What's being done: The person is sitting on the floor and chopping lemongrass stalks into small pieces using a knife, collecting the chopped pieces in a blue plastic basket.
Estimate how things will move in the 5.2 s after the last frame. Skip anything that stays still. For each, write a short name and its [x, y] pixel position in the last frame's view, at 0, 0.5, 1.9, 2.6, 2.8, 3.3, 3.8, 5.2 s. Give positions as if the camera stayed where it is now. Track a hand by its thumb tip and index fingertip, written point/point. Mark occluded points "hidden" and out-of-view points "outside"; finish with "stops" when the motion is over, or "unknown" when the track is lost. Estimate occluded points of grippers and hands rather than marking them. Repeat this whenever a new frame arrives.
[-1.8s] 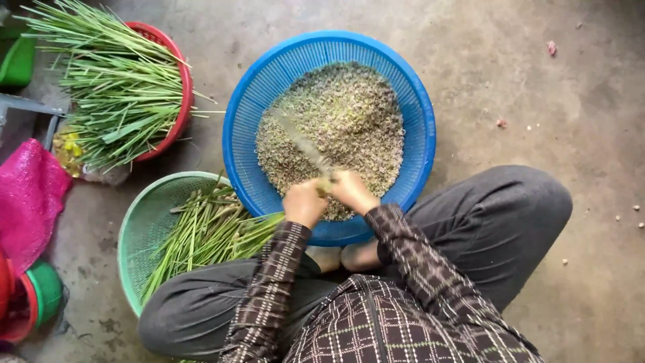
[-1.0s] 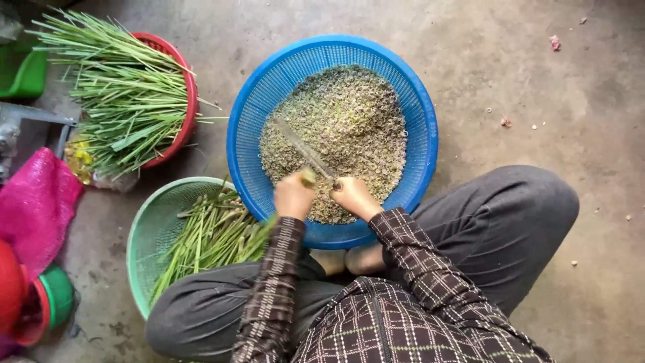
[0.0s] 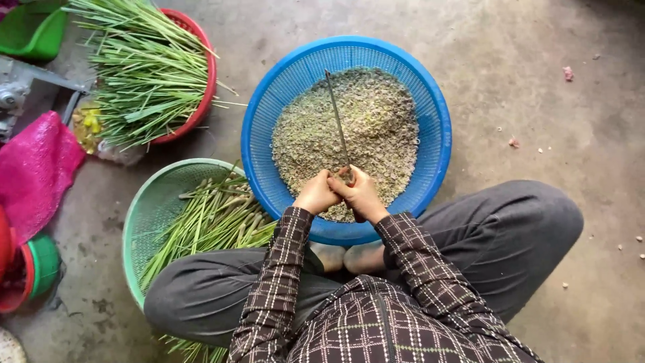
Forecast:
long steel knife: [339, 126] [331, 133] [305, 151] [316, 152] [312, 148] [328, 141] [329, 129] [327, 145]
bundle of lemongrass stalks: [336, 178] [315, 167] [310, 177] [301, 163] [323, 182] [341, 182] [337, 183] [323, 169]
left hand: [342, 196]/[333, 185] [313, 178]/[313, 167] [309, 185]/[312, 178] [300, 172]/[298, 166] [320, 190]/[320, 186] [337, 195]/[336, 180] [336, 200]/[335, 200] [319, 180]/[323, 172]
right hand: [329, 181]/[340, 175] [324, 184]/[335, 178] [334, 194]/[342, 197] [341, 196]/[347, 197] [343, 194]/[342, 194] [347, 181]/[350, 183] [322, 184]/[333, 181] [337, 189]/[348, 194]

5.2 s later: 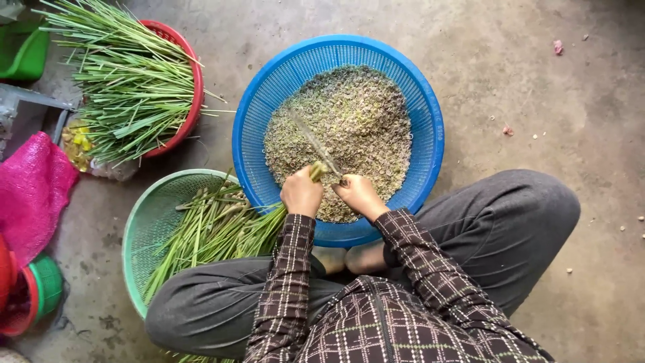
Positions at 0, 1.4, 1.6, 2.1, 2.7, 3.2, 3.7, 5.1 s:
long steel knife: [319, 147] [318, 145] [305, 151] [302, 145] [316, 144] [334, 138] [336, 120] [299, 145]
bundle of lemongrass stalks: [316, 171] [309, 173] [312, 178] [316, 176] [323, 179] [306, 170] [328, 184] [304, 173]
left hand: [314, 182]/[317, 174] [312, 183]/[312, 175] [308, 189]/[307, 187] [314, 187]/[312, 178] [318, 193]/[320, 181] [299, 182]/[299, 168] [336, 210]/[328, 201] [311, 179]/[310, 177]
right hand: [332, 190]/[343, 194] [335, 185]/[340, 188] [331, 193]/[337, 195] [334, 190]/[339, 193] [337, 188]/[340, 190] [334, 167]/[338, 178] [322, 182]/[328, 172] [325, 190]/[337, 195]

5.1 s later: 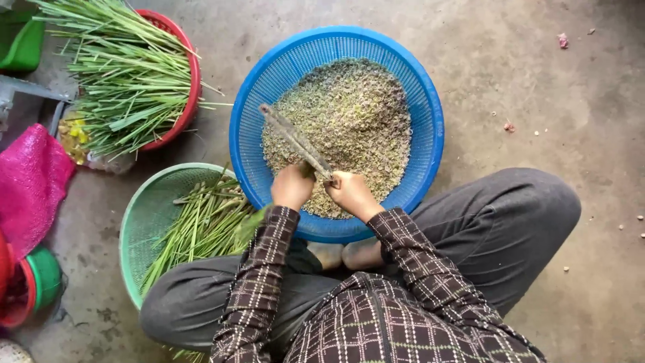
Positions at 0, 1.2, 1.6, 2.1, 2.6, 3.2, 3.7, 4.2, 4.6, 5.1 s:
long steel knife: [298, 142] [312, 145] [304, 147] [342, 118] [318, 139] [332, 114] [294, 152] [305, 142] [303, 144] [297, 143]
bundle of lemongrass stalks: [304, 169] [310, 173] [291, 163] [313, 168] [302, 163] [329, 177] [291, 167] [303, 165] [287, 159] [298, 168]
left hand: [311, 176]/[310, 174] [311, 183]/[314, 171] [296, 170]/[296, 167] [321, 182]/[322, 184] [306, 180]/[304, 178] [325, 187]/[319, 181] [297, 172]/[293, 164] [303, 177]/[305, 168] [286, 169]/[291, 162] [303, 179]/[302, 181]
right hand: [325, 186]/[337, 192] [334, 191]/[340, 192] [333, 190]/[336, 193] [341, 156]/[344, 170] [333, 173]/[337, 174] [322, 171]/[331, 168] [321, 192]/[335, 194] [330, 188]/[339, 195] [330, 188]/[341, 193] [326, 192]/[333, 189]

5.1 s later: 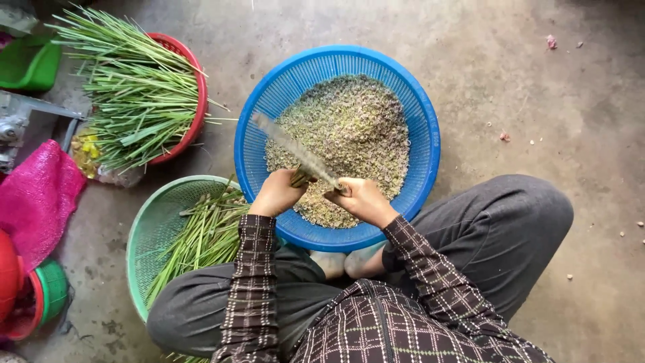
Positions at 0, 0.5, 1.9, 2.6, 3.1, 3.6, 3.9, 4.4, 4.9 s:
long steel knife: [299, 152] [300, 135] [304, 161] [309, 153] [299, 153] [314, 145] [316, 152] [297, 169] [306, 151]
bundle of lemongrass stalks: [300, 176] [316, 192] [296, 173] [309, 177] [313, 181] [329, 179] [281, 162] [290, 180] [323, 188]
left hand: [306, 187]/[305, 189] [317, 216]/[317, 212] [303, 178]/[300, 176] [318, 183]/[316, 182] [319, 187]/[321, 187] [331, 187]/[332, 187] [284, 171]/[288, 169] [308, 191]/[312, 193] [328, 198]/[326, 198]
right hand: [328, 200]/[334, 197] [309, 198]/[315, 189] [331, 202]/[333, 203] [333, 197]/[334, 195] [336, 192]/[340, 192] [335, 187]/[342, 193] [331, 195]/[349, 200] [329, 206]/[338, 202] [329, 193]/[333, 195]

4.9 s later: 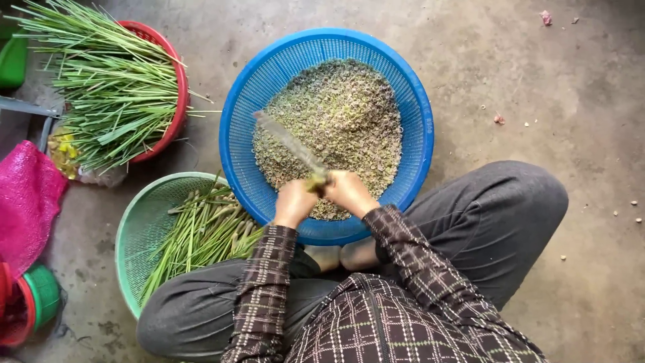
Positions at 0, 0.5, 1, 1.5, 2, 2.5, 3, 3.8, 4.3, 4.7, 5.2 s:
long steel knife: [294, 146] [287, 152] [307, 141] [302, 136] [304, 140] [285, 158] [304, 141] [288, 163] [293, 158] [287, 160] [315, 134]
bundle of lemongrass stalks: [314, 184] [304, 181] [318, 178] [317, 182] [284, 163] [275, 166] [300, 167] [243, 240] [284, 171] [242, 236] [314, 173]
left hand: [320, 193]/[318, 193] [310, 191]/[310, 189] [321, 187]/[324, 189] [320, 190]/[320, 186] [284, 170]/[289, 167] [279, 170]/[286, 168] [311, 177]/[312, 175] [304, 177]/[308, 178] [295, 172]/[294, 174] [306, 176]/[305, 175] [324, 178]/[320, 178]
right hand: [320, 189]/[324, 190] [322, 193]/[328, 192] [331, 180]/[332, 181] [323, 183]/[333, 188] [325, 187]/[336, 191] [326, 197]/[330, 199] [330, 186]/[336, 187] [324, 198]/[333, 199] [333, 190]/[333, 195] [327, 195]/[327, 198] [342, 173]/[339, 180]

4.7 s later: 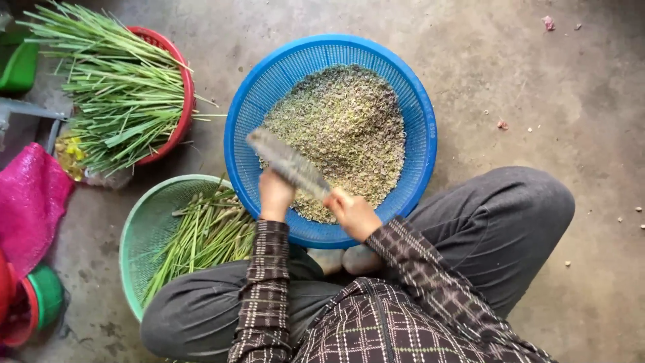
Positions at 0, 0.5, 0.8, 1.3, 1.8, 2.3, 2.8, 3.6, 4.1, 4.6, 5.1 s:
long steel knife: [291, 164] [319, 140] [317, 131] [329, 121] [305, 150] [304, 149] [296, 165] [299, 160] [301, 153] [313, 143] [318, 148]
bundle of lemongrass stalks: [245, 240] [317, 178] [332, 189] [327, 184] [300, 174] [307, 181] [290, 174] [291, 173] [308, 180] [320, 180] [305, 177]
left hand: [310, 180]/[308, 180] [327, 183]/[323, 183] [335, 211]/[341, 198] [328, 193]/[323, 181] [303, 180]/[305, 172] [310, 187]/[314, 180] [290, 179]/[295, 177] [293, 178]/[296, 173] [313, 183]/[315, 185] [322, 191]/[320, 179] [311, 194]/[323, 190]
right hand: [330, 200]/[330, 203] [345, 178]/[342, 186] [319, 197]/[336, 179] [329, 174]/[337, 175] [338, 190]/[335, 195] [333, 186]/[330, 194] [324, 211]/[334, 207] [335, 205]/[337, 202] [333, 195]/[339, 196] [336, 193]/[340, 189] [341, 192]/[350, 192]

